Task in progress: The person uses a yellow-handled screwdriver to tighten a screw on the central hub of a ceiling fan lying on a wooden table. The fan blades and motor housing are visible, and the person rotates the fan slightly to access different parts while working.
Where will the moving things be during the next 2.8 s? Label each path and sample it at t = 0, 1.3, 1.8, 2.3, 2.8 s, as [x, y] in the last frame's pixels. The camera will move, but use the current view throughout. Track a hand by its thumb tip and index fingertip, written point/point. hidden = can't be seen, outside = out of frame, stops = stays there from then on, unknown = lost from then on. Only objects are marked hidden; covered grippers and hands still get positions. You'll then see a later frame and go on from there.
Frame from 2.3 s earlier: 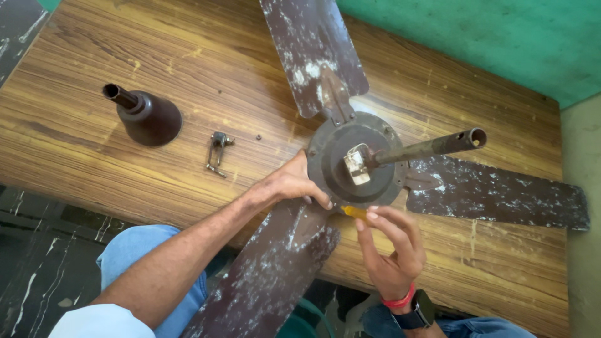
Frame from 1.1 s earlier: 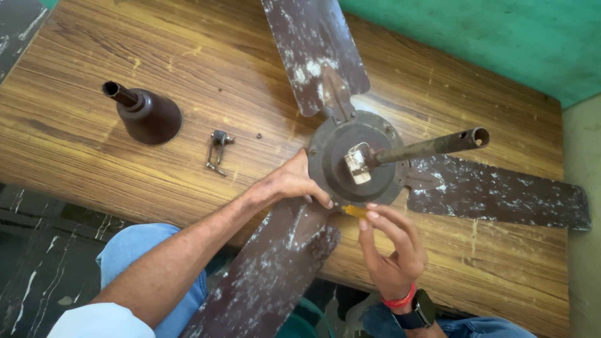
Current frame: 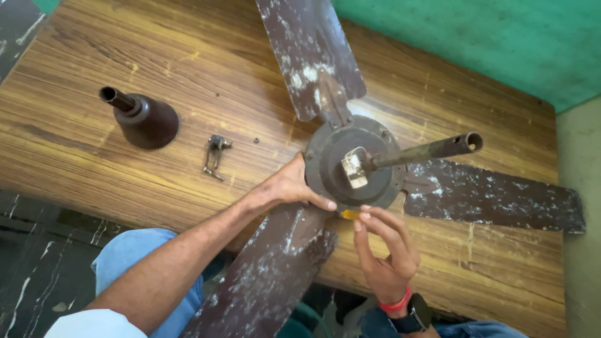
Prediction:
yellow-handled screwdriver: [350, 214] [362, 216] [407, 228] [389, 239] [395, 232]
small metal screw: [336, 208] [339, 207] [387, 223] [369, 241] [369, 240]
right hand: [359, 222]/[366, 214] [345, 215]/[348, 206] [389, 225]/[385, 217] [369, 248]/[367, 238] [386, 248]/[380, 236]

